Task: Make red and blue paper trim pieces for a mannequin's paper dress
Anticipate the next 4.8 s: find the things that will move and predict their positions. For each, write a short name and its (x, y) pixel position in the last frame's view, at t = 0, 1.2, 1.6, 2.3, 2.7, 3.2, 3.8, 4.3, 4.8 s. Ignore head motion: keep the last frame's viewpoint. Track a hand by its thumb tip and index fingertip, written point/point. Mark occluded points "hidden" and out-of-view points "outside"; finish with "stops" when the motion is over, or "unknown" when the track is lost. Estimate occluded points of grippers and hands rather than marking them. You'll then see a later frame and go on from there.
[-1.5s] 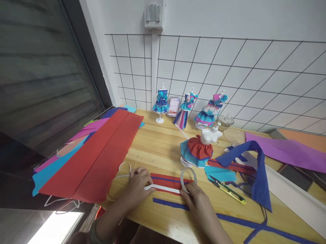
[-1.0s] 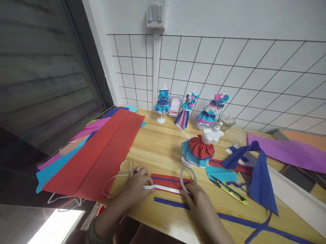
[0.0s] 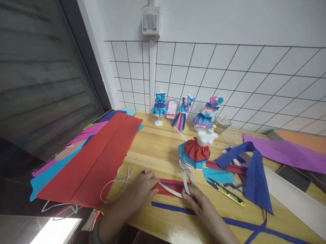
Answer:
white tape backing strip: (164, 186) (160, 190) (160, 188) (156, 185) (155, 187) (155, 191) (156, 178) (158, 182) (156, 186)
left hand: (156, 190)/(160, 187) (155, 188)/(155, 192) (156, 187)/(155, 190) (151, 183)/(156, 184) (150, 183)/(151, 173) (151, 191)/(147, 196) (155, 178)/(151, 183) (154, 179)/(153, 187) (153, 184)/(152, 193)
right hand: (182, 193)/(184, 201) (181, 192)/(180, 197) (181, 192)/(184, 200) (181, 190)/(180, 195) (182, 190)/(180, 195) (182, 190)/(180, 194) (184, 184)/(181, 185) (185, 187)/(183, 189) (183, 189)/(185, 197)

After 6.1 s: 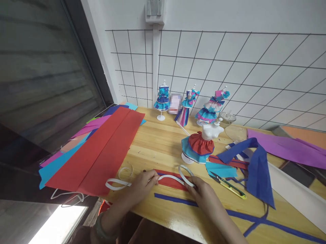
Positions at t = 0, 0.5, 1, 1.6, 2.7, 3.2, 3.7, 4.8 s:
white tape backing strip: (161, 178) (163, 180) (160, 181) (157, 186) (157, 186) (157, 184) (158, 180) (158, 181)
left hand: (157, 176)/(157, 185) (159, 178)/(158, 186) (155, 180)/(156, 187) (152, 182)/(150, 188) (154, 182)/(154, 190) (154, 180)/(155, 187) (153, 177)/(151, 183) (152, 178)/(150, 183)
right hand: (186, 183)/(186, 188) (185, 183)/(185, 188) (186, 188)/(189, 196) (183, 189)/(184, 194) (183, 185)/(185, 191) (182, 185)/(185, 191) (181, 182)/(184, 189) (180, 183)/(184, 188)

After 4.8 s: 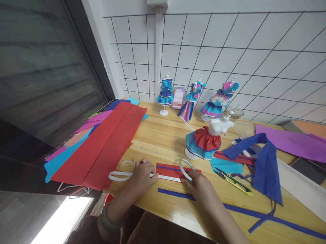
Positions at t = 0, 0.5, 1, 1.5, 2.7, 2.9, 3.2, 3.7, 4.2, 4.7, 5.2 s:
roll of white double-sided tape: (187, 169) (187, 170) (187, 170) (187, 171) (187, 170) (189, 171) (194, 172) (211, 178) (225, 187) (224, 186) (228, 196)
white tape backing strip: (161, 176) (160, 177) (160, 178) (160, 179) (145, 176) (145, 175) stops
left hand: (155, 173)/(153, 178) (154, 174)/(152, 178) (155, 174)/(153, 178) (154, 175)/(153, 179) (173, 179)/(173, 180) (175, 178)/(172, 178) (176, 177)/(172, 175) (178, 178)/(172, 175) (180, 178)/(172, 175) (181, 177)/(172, 174) (182, 177)/(172, 174)
right hand: (184, 179)/(187, 184) (184, 179)/(187, 184) (186, 180)/(187, 185) (186, 180)/(187, 185) (186, 179)/(184, 182) (187, 179)/(184, 181) (188, 179)/(191, 190) (196, 181)/(193, 180) (203, 182)/(198, 182) (204, 183)/(198, 178) (205, 184)/(202, 185)

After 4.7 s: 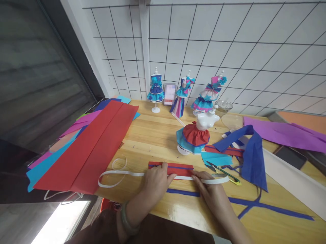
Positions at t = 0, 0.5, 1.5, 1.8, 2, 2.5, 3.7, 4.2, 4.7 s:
roll of white double-sided tape: (214, 179) (217, 189) (220, 191) (218, 189) (218, 189) (219, 189) (207, 169) stops
white tape backing strip: (139, 174) (140, 174) (139, 175) (140, 175) (139, 175) (157, 176) (144, 175) (143, 175) (154, 176)
left hand: (173, 173)/(165, 171) (174, 174)/(165, 172) (174, 175)/(165, 171) (174, 175)/(165, 171) (173, 175)/(165, 172) (153, 171)/(152, 172) (140, 174)/(135, 179) (136, 175)/(138, 176) (149, 190)/(149, 192)
right hand: (195, 177)/(190, 173) (196, 178)/(194, 180) (199, 178)/(200, 184) (198, 178)/(201, 185) (198, 178)/(201, 184) (198, 178)/(202, 184) (205, 181)/(203, 181) (173, 192)/(169, 181) (165, 191)/(162, 181)

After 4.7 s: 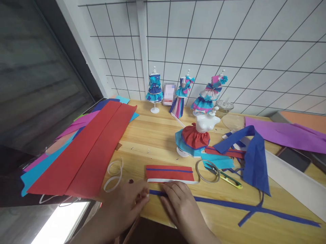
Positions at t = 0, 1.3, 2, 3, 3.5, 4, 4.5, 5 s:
white tape backing strip: (152, 180) (171, 200) (233, 198) (273, 193) (275, 202) (258, 186) (254, 185) (254, 185)
long narrow blue paper strip: (224, 203) (224, 203) (224, 203) (224, 203) (224, 203) (224, 203) (231, 204) (231, 214)
left hand: (146, 195)/(146, 197) (150, 179)/(145, 187) (150, 177)/(145, 186) (152, 177)/(145, 185) (148, 175)/(145, 181) (146, 176)/(141, 179) (145, 177)/(141, 178) (143, 175)/(141, 178)
right hand: (163, 196)/(160, 185) (174, 189)/(172, 191) (231, 189)/(233, 190) (270, 188)/(266, 189) (275, 195)/(273, 201) (267, 200)/(264, 189) (195, 199)/(191, 193) (191, 200)/(191, 203)

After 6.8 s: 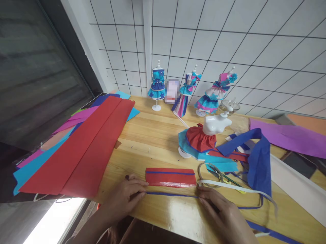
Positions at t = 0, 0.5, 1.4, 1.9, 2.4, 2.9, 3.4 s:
long narrow blue paper strip: (196, 197) (198, 197) (201, 196) (204, 194) (194, 194) (195, 190) (193, 188)
left hand: (144, 192)/(147, 195) (143, 192)/(146, 197) (144, 187)/(140, 194) (144, 188)/(143, 194) (144, 190)/(143, 196) (144, 187)/(141, 195) (145, 184)/(143, 192)
right hand: (202, 201)/(196, 196) (205, 200)/(203, 203) (208, 198)/(208, 199) (211, 197)/(211, 201) (199, 196)/(195, 192) (200, 190)/(199, 191) (199, 187)/(198, 189)

